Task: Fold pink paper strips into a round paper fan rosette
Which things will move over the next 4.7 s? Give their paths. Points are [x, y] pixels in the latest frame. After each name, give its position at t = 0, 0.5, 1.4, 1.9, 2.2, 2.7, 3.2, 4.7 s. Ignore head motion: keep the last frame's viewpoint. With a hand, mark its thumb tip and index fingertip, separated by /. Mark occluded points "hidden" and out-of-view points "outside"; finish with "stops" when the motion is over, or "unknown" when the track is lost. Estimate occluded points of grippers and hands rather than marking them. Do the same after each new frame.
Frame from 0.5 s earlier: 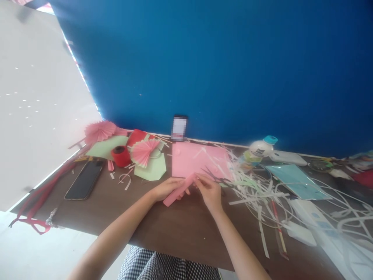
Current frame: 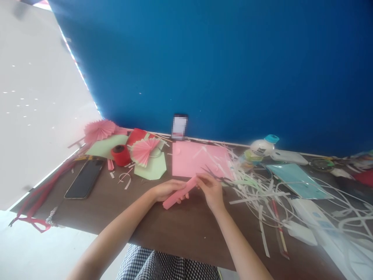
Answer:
folded pink paper strip: [181, 192] [180, 191] [184, 183] [184, 182] [185, 180] [185, 181] [185, 181] [186, 177]
left hand: [186, 185]/[191, 191] [188, 188]/[190, 193] [182, 185]/[186, 180] [179, 187]/[181, 189] [179, 182]/[183, 177] [180, 176]/[181, 182] [179, 177]/[181, 179] [177, 175]/[180, 182]
right hand: [196, 179]/[195, 175] [195, 179]/[194, 180] [193, 183]/[190, 177] [190, 184]/[189, 179] [193, 183]/[192, 183] [195, 181]/[193, 179] [193, 182]/[190, 179] [197, 180]/[199, 175]

